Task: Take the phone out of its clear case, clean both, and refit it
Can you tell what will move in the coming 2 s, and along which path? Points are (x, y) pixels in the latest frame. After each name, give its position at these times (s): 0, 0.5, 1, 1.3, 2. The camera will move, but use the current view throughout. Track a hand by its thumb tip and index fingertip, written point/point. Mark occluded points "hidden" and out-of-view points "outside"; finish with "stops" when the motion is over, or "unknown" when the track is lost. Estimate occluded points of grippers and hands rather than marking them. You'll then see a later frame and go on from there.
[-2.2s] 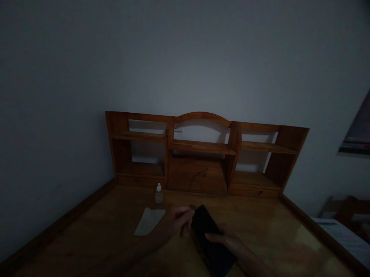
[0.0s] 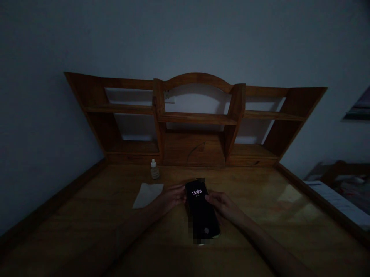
black smartphone in a clear case: (202, 209) (199, 207) (193, 210) (195, 208) (200, 202)
left hand: (186, 189)/(189, 190) (187, 189)/(189, 186) (186, 182)/(185, 194) (185, 181)/(187, 191) (183, 179)/(190, 192)
right hand: (207, 197)/(204, 204) (207, 195)/(203, 202) (202, 208)/(198, 201) (199, 210)/(200, 204) (204, 196)/(202, 194)

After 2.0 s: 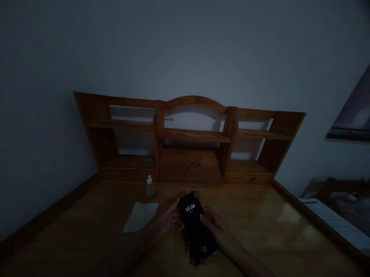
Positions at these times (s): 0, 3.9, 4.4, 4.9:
black smartphone in a clear case: (197, 225) (198, 228) (198, 226) (195, 235)
left hand: (179, 198)/(186, 212) (184, 201)/(179, 197) (185, 197)/(187, 210) (183, 199)/(184, 215)
right hand: (201, 217)/(198, 215) (201, 230)/(201, 218) (200, 229)/(197, 210) (197, 239)/(190, 229)

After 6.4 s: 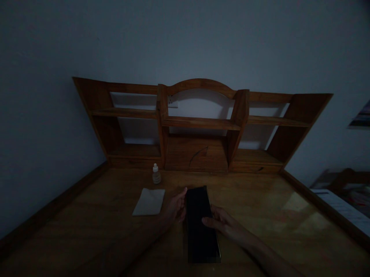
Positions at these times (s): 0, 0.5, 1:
black smartphone in a clear case: (202, 223) (200, 223) (205, 216)
left hand: (189, 188)/(189, 206) (189, 189)/(197, 198) (188, 186)/(200, 191)
right hand: (204, 220)/(196, 210) (204, 222)/(197, 212) (207, 205)/(200, 201)

